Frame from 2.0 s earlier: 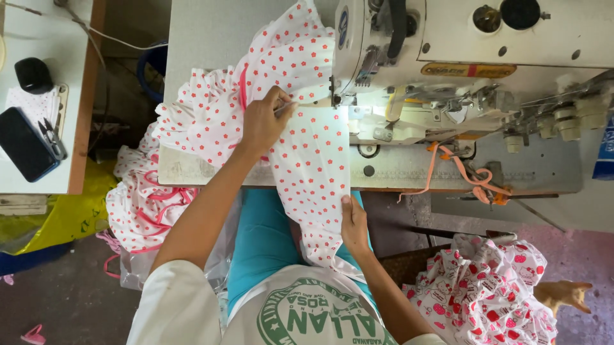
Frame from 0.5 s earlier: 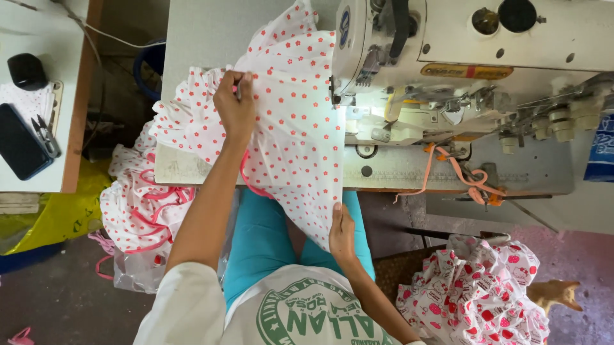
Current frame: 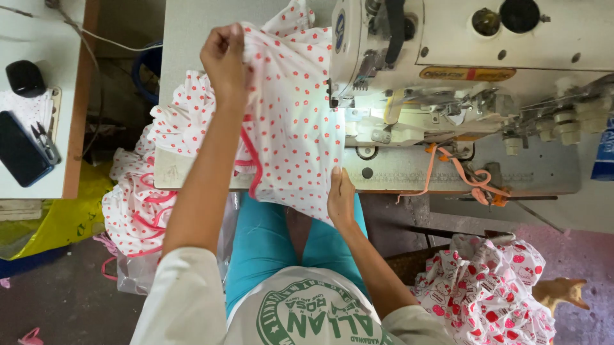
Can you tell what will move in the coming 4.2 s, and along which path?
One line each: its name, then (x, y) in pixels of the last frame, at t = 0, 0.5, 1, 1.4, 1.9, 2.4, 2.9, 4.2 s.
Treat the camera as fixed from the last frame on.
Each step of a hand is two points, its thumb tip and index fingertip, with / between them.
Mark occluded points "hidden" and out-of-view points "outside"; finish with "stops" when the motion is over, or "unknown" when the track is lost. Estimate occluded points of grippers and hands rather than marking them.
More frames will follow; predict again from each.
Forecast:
white floral fabric piece with pink trim: (293, 129) (291, 135) (291, 114) (294, 92) (280, 94) (273, 83) stops
white floral fabric piece with pink trim: hidden hidden hidden hidden (377, 236) (443, 201) (312, 178) (313, 161)
left hand: (237, 31)/(238, 38) (253, 150)/(255, 152) (248, 95)/(250, 102) (248, 50)/(250, 59) (252, 64)/(228, 52) (281, 118)/(292, 130) (292, 132)/(289, 135) (303, 91)/(295, 88)
right hand: (336, 170)/(337, 188) (335, 162)/(330, 165) (340, 218)/(342, 235) (340, 166)/(337, 180) (396, 252)/(392, 240) (437, 250)/(444, 260) (338, 175)/(342, 166) (342, 182)/(342, 186)

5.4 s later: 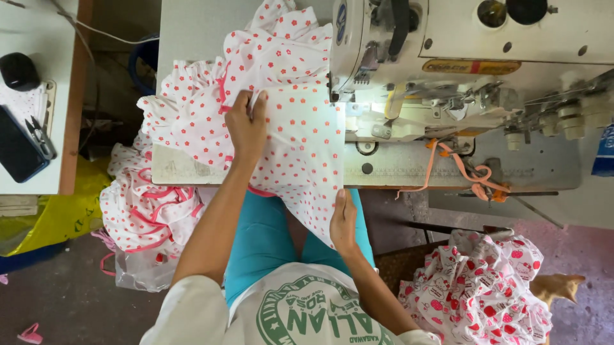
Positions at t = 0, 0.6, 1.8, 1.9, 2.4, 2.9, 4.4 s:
white floral fabric piece with pink trim: (302, 149) (293, 109) (299, 94) (302, 78) (309, 70) (281, 76) (281, 76)
white floral fabric piece with pink trim: hidden hidden hidden hidden (353, 215) (368, 243) (319, 189)
left hand: (262, 95)/(260, 106) (263, 23)/(253, 45) (251, 84)/(252, 84) (252, 72)/(252, 72) (272, 49)/(258, 49) (346, 185)/(336, 164) (280, 129)/(272, 131)
right hand: (343, 193)/(331, 206) (337, 166)/(336, 184) (345, 195)/(341, 215) (345, 183)/(341, 202) (343, 138)/(332, 150) (384, 308)/(380, 303) (374, 209)/(377, 199)

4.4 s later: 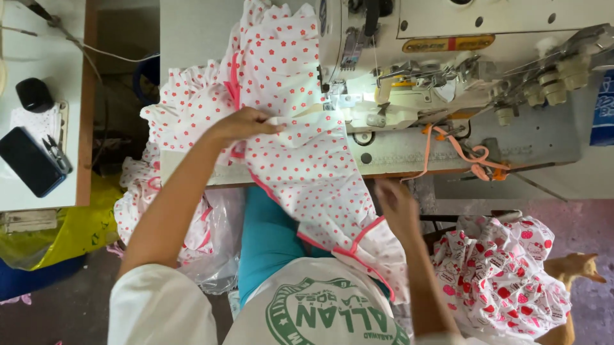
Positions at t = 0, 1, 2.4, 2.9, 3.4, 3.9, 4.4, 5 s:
white floral fabric piece with pink trim: (321, 182) (308, 180) (303, 140) (293, 139) (287, 128) (290, 107) (286, 115) (291, 74)
left hand: (279, 127)/(272, 130) (274, 112)/(268, 108) (277, 116)/(245, 95) (241, 124)/(246, 133) (235, 67)/(238, 80) (287, 133)/(250, 114) (245, 137)/(242, 141) (245, 68)/(238, 73)
right hand: (377, 199)/(379, 189) (353, 190)/(332, 196) (334, 162)/(327, 170) (344, 179)/(338, 197) (341, 183)/(339, 201) (334, 145)/(333, 152) (342, 196)/(337, 221) (342, 154)/(337, 174)

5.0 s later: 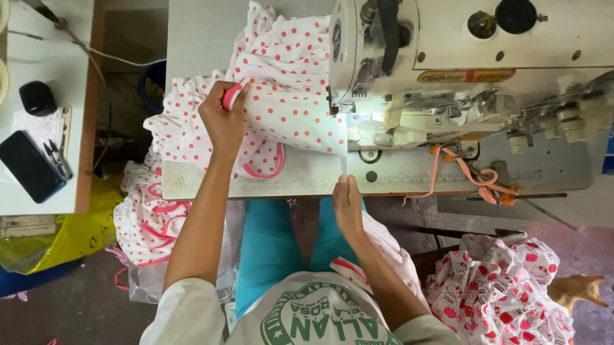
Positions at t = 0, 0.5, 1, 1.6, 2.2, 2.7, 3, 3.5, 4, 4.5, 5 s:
white floral fabric piece with pink trim: (293, 107) (282, 106) (275, 109) (275, 109) (275, 109) (275, 109) (275, 109) (275, 109) hidden hidden hidden
white floral fabric piece with pink trim: hidden (369, 229) (386, 216) (290, 235) (321, 221) (316, 188) (315, 222) (314, 190) (299, 160) (303, 161) (295, 166)
left hand: (247, 87)/(240, 92) (257, 94)/(222, 78) (309, 200)/(306, 170) (326, 236)/(336, 226) (294, 155)/(289, 153) (287, 119)/(289, 116) (299, 138)/(293, 140) (302, 125)/(292, 123) (299, 68)/(283, 68) (275, 181)/(266, 184) (249, 103)/(247, 114)
right hand: (344, 176)/(337, 195) (375, 209)/(363, 220) (400, 220)/(409, 220) (350, 256)/(339, 241) (371, 257)/(365, 247) (354, 172)/(348, 175) (355, 233)/(334, 226) (345, 205)/(338, 217) (337, 189)/(332, 204) (338, 155)/(331, 163) (344, 203)/(335, 218)

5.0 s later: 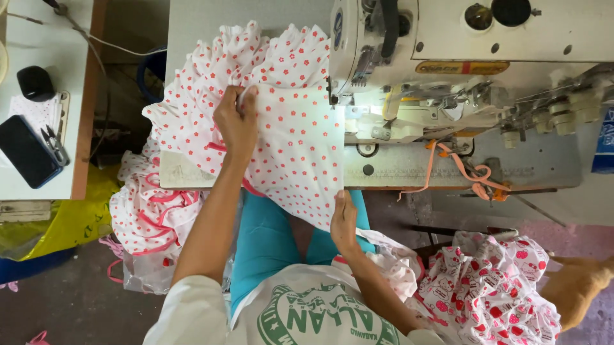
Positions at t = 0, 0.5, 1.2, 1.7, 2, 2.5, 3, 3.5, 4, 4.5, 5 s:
white floral fabric piece with pink trim: (297, 149) (291, 127) (294, 123) (295, 104) (296, 91) (279, 85) (298, 69) (298, 69) (298, 69) (298, 69) hidden
white floral fabric piece with pink trim: hidden hidden hidden hidden hidden (358, 204) (351, 214) (315, 172) (320, 195) (320, 163) (307, 138)
left hand: (252, 88)/(250, 100) (258, 29)/(253, 46) (253, 150)/(254, 152) (251, 92)/(249, 96) (244, 61)/(248, 59) (236, 70)/(204, 53) (296, 136)/(313, 158) (290, 102)/(286, 108) (305, 133)/(297, 129) (301, 96)/(291, 95) (309, 34)/(290, 40)
right hand: (343, 193)/(334, 208) (337, 163)/(336, 180) (339, 177)/(336, 177) (342, 173)/(338, 195) (345, 143)/(338, 158) (373, 214)/(373, 220) (309, 273)/(306, 255) (345, 149)/(347, 145) (356, 207)/(344, 208) (349, 174)/(342, 189) (344, 159)/(342, 176)

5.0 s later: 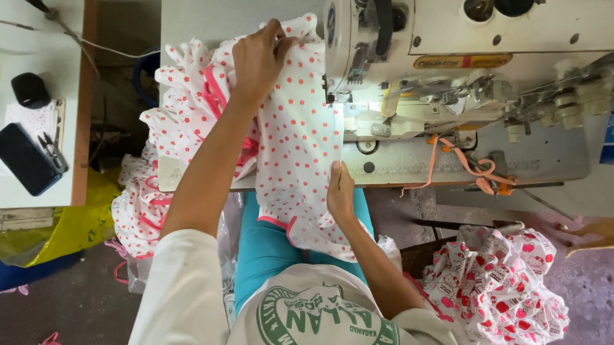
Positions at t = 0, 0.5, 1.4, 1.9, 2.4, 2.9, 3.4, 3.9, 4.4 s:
white floral fabric piece with pink trim: (297, 144) (302, 135) (295, 119) (293, 130) (288, 110) (288, 77) (279, 88) (269, 102) (269, 102)
white floral fabric piece with pink trim: hidden hidden hidden hidden hidden (343, 199) (355, 187) (314, 201) (306, 168)
left hand: (295, 38)/(276, 45) (268, 166)/(260, 164) (249, 68)/(232, 62) (255, 162)/(253, 160) (251, 100)/(245, 102) (263, 48)/(234, 37) (251, 84)/(221, 74) (281, 128)/(291, 153) (285, 113)/(279, 118)
right hand: (336, 164)/(335, 181) (340, 156)/(334, 161) (336, 154)/(334, 172) (339, 163)/(334, 171) (343, 202)/(337, 219) (347, 136)/(340, 154) (385, 237)/(382, 233) (304, 266)/(294, 253) (351, 168)/(346, 172)

